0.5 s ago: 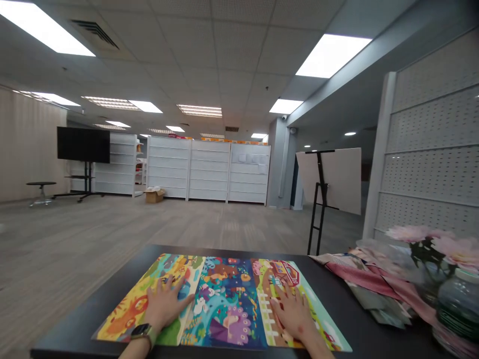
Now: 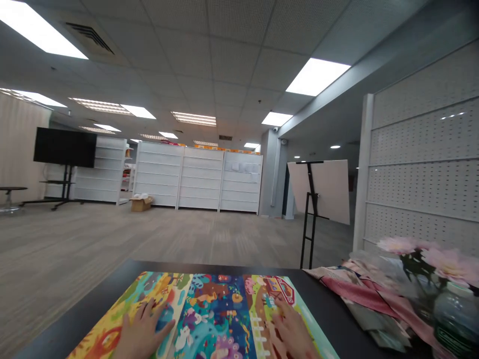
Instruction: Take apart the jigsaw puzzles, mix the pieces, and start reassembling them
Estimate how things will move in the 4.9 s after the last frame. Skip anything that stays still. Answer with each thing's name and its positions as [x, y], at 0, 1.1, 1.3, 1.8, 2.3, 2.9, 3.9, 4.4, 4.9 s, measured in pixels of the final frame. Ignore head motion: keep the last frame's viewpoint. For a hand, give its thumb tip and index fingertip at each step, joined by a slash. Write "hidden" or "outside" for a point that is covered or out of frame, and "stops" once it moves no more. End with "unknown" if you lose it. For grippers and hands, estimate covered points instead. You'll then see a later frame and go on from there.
blue ocean jigsaw puzzle: [217, 317] [219, 298] [215, 298] [217, 301] [214, 299] [224, 306] [218, 308] [223, 311] [223, 312]
farm jigsaw puzzle with red barn: hidden [276, 304] [275, 304] [272, 298] [268, 293] [269, 295] [282, 303] [288, 312] [284, 309]
left hand: [172, 319]/[165, 303] [208, 270]/[211, 273] [206, 264]/[211, 266] [212, 270]/[218, 271] [204, 260]/[209, 262] [220, 288]/[224, 293] [215, 301]/[217, 294] [218, 301]/[222, 289] [218, 294]/[221, 287]

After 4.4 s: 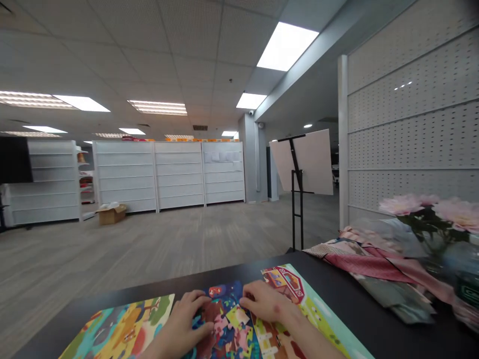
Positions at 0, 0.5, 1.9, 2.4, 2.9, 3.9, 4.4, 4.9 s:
blue ocean jigsaw puzzle: [221, 333] [221, 331] outside stops
farm jigsaw puzzle with red barn: [303, 314] [298, 310] [298, 312] [291, 306] [281, 309] [295, 323] [307, 334] [308, 333]
left hand: [212, 327]/[214, 306] [210, 315]/[213, 302] [214, 330]/[216, 313] [210, 315]/[212, 301] [210, 311]/[213, 301] outside/[240, 333] [199, 356]/[203, 325] outside/[231, 352]
right hand: [244, 298]/[246, 305] [238, 286]/[243, 295] [240, 300]/[246, 308] [242, 273]/[248, 293] [235, 264]/[238, 283] [284, 358]/[273, 350] outside unknown

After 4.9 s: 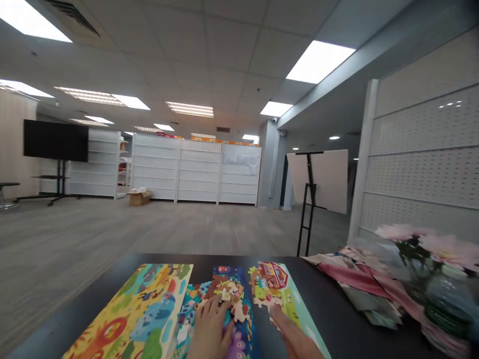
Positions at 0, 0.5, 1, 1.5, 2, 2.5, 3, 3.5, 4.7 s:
farm jigsaw puzzle with red barn: [286, 306] [288, 307] [293, 317] [288, 314] [291, 315] [289, 329] [290, 325] [294, 330] [295, 327]
left hand: [228, 325]/[231, 303] [222, 324]/[227, 302] [222, 328]/[231, 316] [223, 329]/[231, 319] [226, 350]/[239, 324] [256, 353]/[269, 342] outside [290, 350]/[291, 339] [293, 347]/[302, 326]

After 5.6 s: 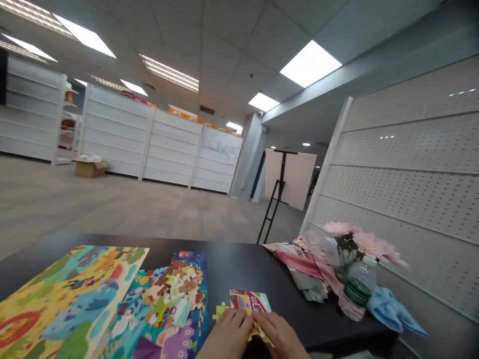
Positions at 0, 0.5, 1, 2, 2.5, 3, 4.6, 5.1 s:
farm jigsaw puzzle with red barn: [249, 317] [239, 309] [251, 312] [255, 336] [257, 325] [256, 324] hidden hidden
left hand: [245, 331]/[254, 321] [207, 310]/[219, 300] [168, 302]/[177, 290] [253, 352]/[253, 314] [246, 339]/[256, 320] [246, 328]/[251, 320] [174, 277]/[181, 262] unknown
right hand: [269, 338]/[250, 316] [230, 310]/[218, 296] [179, 309]/[183, 271] [263, 352]/[249, 316] [268, 341]/[250, 321] [266, 328]/[252, 317] unknown

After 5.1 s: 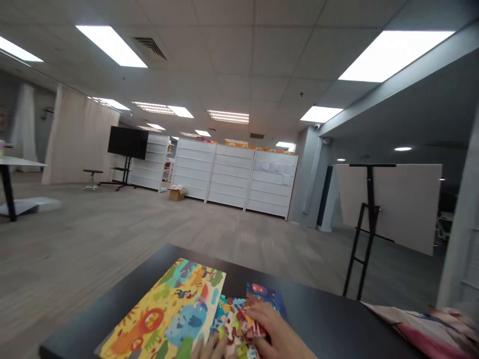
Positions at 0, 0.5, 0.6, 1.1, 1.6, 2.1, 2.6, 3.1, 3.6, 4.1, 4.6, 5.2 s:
blue ocean jigsaw puzzle: [243, 327] [258, 300] [261, 303] [263, 308] [266, 313] [255, 313] [253, 315] [254, 317] [255, 317] [255, 319] [255, 315] [261, 323]
right hand: [257, 336]/[246, 307] [274, 292]/[269, 285] [272, 297]/[268, 292] [274, 292]/[275, 293] [286, 278]/[285, 291] [262, 295]/[260, 308] [265, 298]/[264, 311] [268, 291]/[272, 309] [262, 295]/[259, 299] [270, 290]/[275, 304] [274, 288]/[271, 293] [270, 302]/[263, 298]

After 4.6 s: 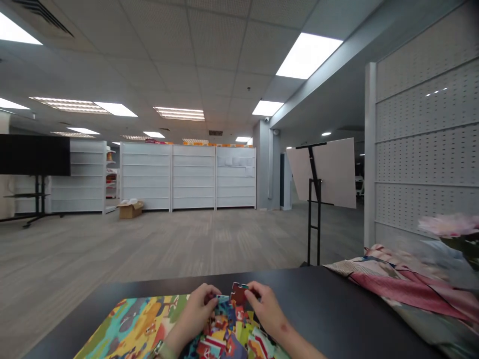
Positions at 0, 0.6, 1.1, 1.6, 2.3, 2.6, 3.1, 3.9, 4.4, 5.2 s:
blue ocean jigsaw puzzle: [228, 332] [236, 339] [233, 331] [237, 338] [234, 335] [234, 336] [246, 343] [264, 336] [237, 339] [232, 335]
left hand: [216, 298]/[219, 298] [234, 317]/[237, 314] [219, 321]/[225, 318] [222, 320]/[220, 321] [228, 307]/[229, 306] [238, 357]/[242, 310] outside/[244, 314] outside/[246, 309] [220, 299]/[218, 295] [221, 335]/[224, 310]
right hand: [246, 289]/[244, 296] [244, 307]/[236, 305] [241, 306]/[243, 304] [241, 315]/[236, 312] [255, 311]/[237, 287] [248, 313]/[247, 316] [252, 303]/[252, 307] [267, 280]/[280, 295] [248, 299]/[248, 307] outside/[231, 316]

